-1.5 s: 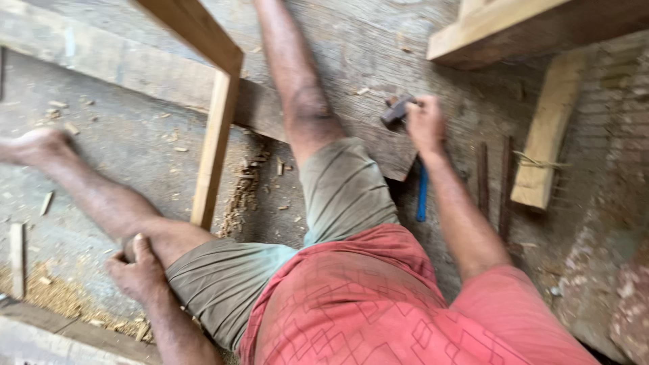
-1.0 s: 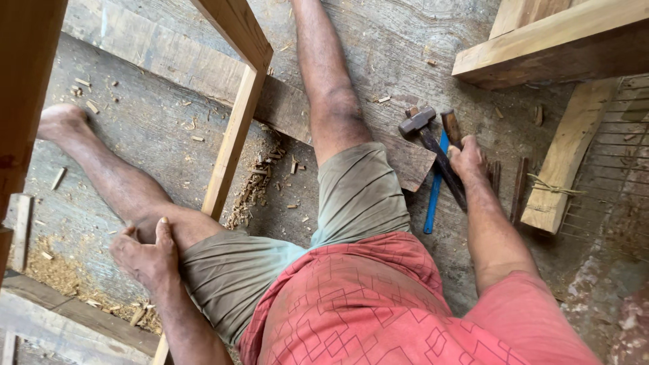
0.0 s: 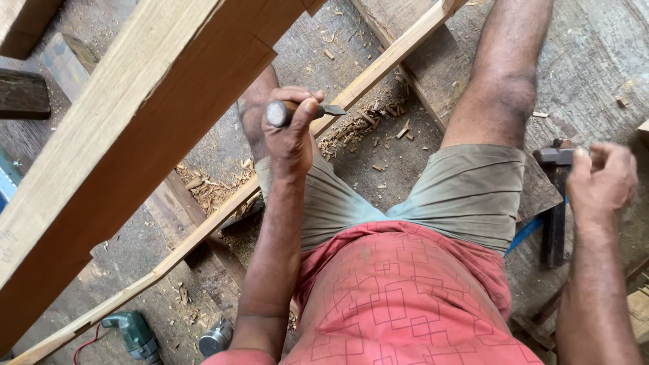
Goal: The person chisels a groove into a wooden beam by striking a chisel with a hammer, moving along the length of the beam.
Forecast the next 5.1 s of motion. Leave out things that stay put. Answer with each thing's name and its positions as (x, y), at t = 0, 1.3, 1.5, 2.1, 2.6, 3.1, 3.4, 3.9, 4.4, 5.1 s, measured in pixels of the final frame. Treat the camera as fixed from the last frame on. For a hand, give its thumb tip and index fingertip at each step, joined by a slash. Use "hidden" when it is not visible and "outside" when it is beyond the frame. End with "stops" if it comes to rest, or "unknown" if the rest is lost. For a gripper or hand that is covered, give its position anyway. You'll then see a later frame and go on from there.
wooden-handled chisel: (299, 112) (342, 79) (343, 78) (342, 81) (346, 78) (337, 79) (339, 76) (338, 85) (339, 79) (352, 79)
steel-headed hammer with dark handle: (556, 189) (588, 172) (615, 164) (350, 133) (376, 154) (335, 191) (367, 214) (358, 143) (366, 168) (344, 185)
left hand: (311, 104)/(305, 98) (376, 80)/(359, 84) (374, 82)/(358, 84) (373, 85)/(362, 81) (377, 81)/(362, 82) (369, 81)/(356, 84) (373, 78)/(356, 81) (367, 81)/(358, 78) (372, 80)/(357, 83) (384, 88)/(366, 86)
right hand: (582, 159)/(594, 158) (574, 197)/(592, 192) (578, 184)/(592, 179) (401, 136)/(413, 105) (395, 138)/(405, 132) (402, 161)/(434, 110) (422, 162)/(435, 145) (386, 147)/(407, 123) (413, 155)/(444, 113) (404, 158)/(434, 113)

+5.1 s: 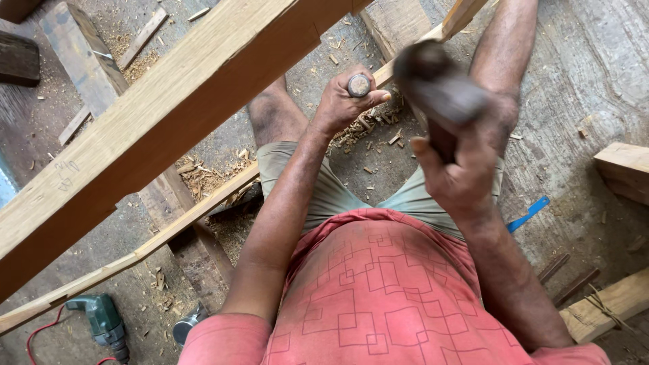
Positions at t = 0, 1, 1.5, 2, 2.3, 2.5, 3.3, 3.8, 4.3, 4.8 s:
steel-headed hammer with dark handle: (441, 103) (412, 97) (424, 124) (488, 119) (580, 163) (451, 105) (403, 92) (414, 118) (421, 129) (533, 131)
right hand: (416, 148)/(445, 111) (401, 137)/(424, 121) (409, 159)/(433, 129) (446, 148)/(471, 123) (493, 152)/(506, 136) (406, 129)/(424, 118) (395, 131)/(415, 110) (407, 155)/(429, 142) (413, 163)/(433, 143) (453, 148)/(468, 133)

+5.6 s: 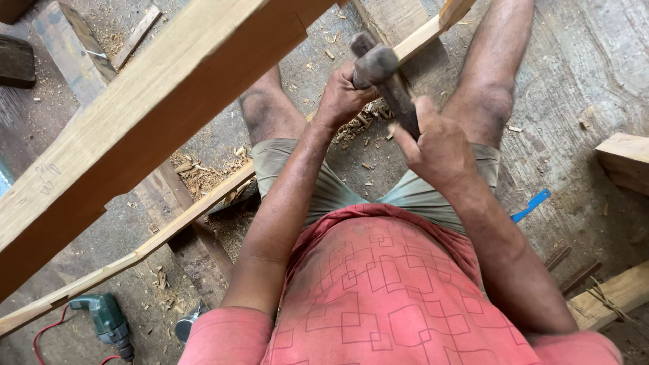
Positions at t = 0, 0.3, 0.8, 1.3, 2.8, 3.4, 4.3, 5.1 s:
wooden-handled chisel: (359, 79) (362, 78) (348, 69) (354, 73) (359, 80) (357, 77) (344, 72) (332, 99)
steel-headed hammer with dark handle: (390, 86) (433, 90) (424, 113) (427, 117) (390, 85) (398, 86) (454, 138) (451, 147)
left hand: (388, 87)/(380, 80) (391, 90)/(373, 88) (376, 74)/(366, 74) (384, 80)/(369, 80) (389, 82)/(380, 73) (390, 87)/(378, 79) (363, 86)/(351, 68) (361, 96)/(350, 97)
right hand: (396, 122)/(415, 109) (411, 135)/(434, 103) (417, 149)/(439, 129) (419, 155)/(440, 140) (396, 130)/(416, 109) (399, 129)/(417, 112) (442, 176)/(462, 158) (439, 178)/(459, 165)

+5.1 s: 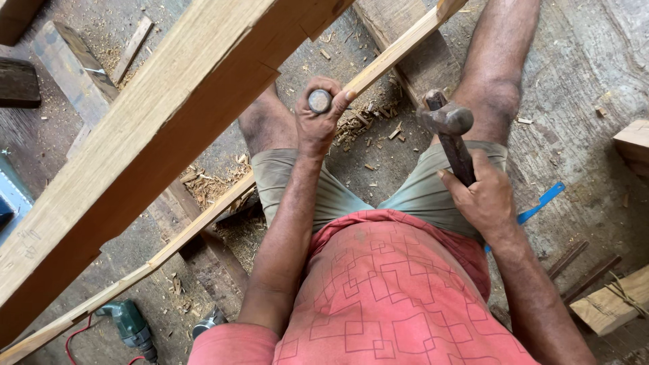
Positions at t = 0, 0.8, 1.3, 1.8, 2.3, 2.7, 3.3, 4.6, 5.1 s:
steel-headed hammer with dark handle: (451, 139) (397, 118) (428, 135) (427, 140) (434, 130) (450, 169) (513, 194) (378, 117) (446, 140)
left hand: (351, 96)/(340, 97) (381, 86)/(374, 74) (344, 99)/(335, 107) (344, 96)/(336, 104) (343, 91)/(334, 97) (352, 97)/(341, 101) (347, 94)/(338, 98) (349, 83)/(344, 85) (342, 87)/(334, 99)
right hand: (440, 173)/(461, 157) (386, 147)/(418, 107) (423, 166)/(438, 151) (424, 171)/(439, 155) (423, 167)/(444, 145) (423, 175)/(445, 149) (443, 180)/(467, 152) (386, 152)/(401, 130) (440, 173)/(458, 163)

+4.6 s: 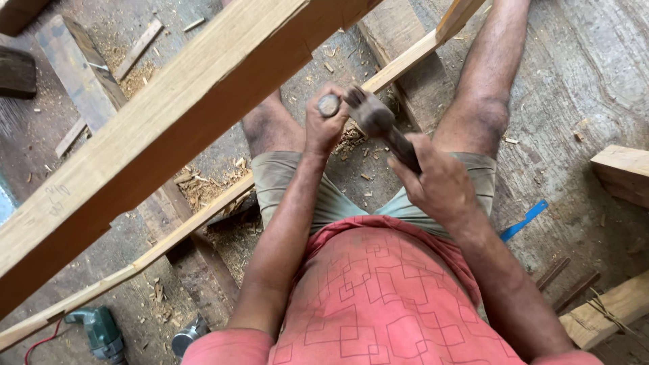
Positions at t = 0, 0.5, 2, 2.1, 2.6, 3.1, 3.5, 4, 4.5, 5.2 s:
wooden-handled chisel: (329, 105) (325, 112) (329, 113) (329, 113) (344, 81) (351, 88) (352, 86) (355, 91) (333, 100) (329, 122)
steel-headed hammer with dark handle: (386, 130) (445, 158) (437, 163) (437, 164) (454, 147) (403, 101) (387, 100) (386, 105) (451, 173) (445, 164)
left hand: (360, 97)/(354, 99) (353, 99)/(344, 110) (357, 103)/(347, 112) (356, 102)/(346, 112) (373, 80)/(358, 88) (378, 89)/(370, 80) (385, 91)/(374, 81) (387, 96)/(378, 83) (359, 91)/(350, 102) (353, 114)/(344, 122)
right hand: (392, 164)/(407, 144) (439, 189)/(456, 181) (434, 191)/(451, 179) (435, 193)/(450, 182) (439, 182)/(460, 155) (400, 143)/(417, 118) (390, 137)/(410, 119) (391, 144)/(413, 129) (444, 203)/(463, 198) (438, 195)/(451, 193)

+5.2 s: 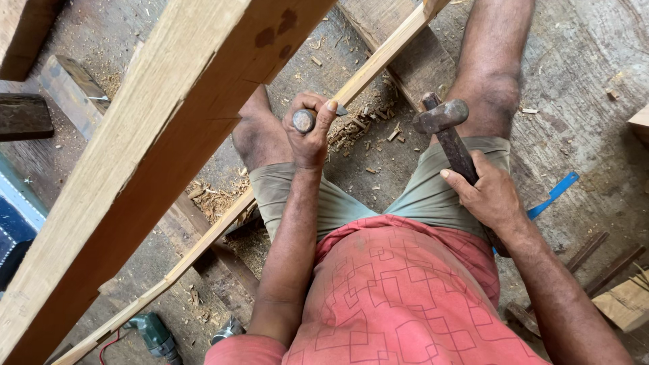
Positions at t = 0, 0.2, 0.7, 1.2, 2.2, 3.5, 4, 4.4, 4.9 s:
wooden-handled chisel: (309, 119) (312, 118) (325, 82) hidden hidden (311, 112) stops
steel-headed hammer with dark handle: (450, 138) (450, 138) (458, 123) (381, 145) (362, 116) (457, 131) (455, 130) (455, 131) (453, 135)
left hand: (334, 104)/(325, 115) (337, 99)/(330, 109) (356, 74)/(343, 82) (355, 84)/(349, 84) (360, 90)/(352, 87) (331, 101)/(322, 109) (333, 99)/(324, 108) stops
right hand: (445, 174)/(461, 168) (444, 175)/(461, 168) (433, 166)/(450, 141) (378, 171)/(403, 134) (380, 148)/(400, 123) (451, 163)/(470, 160) (451, 163)/(469, 161) (451, 163)/(469, 159) (446, 167)/(465, 163)

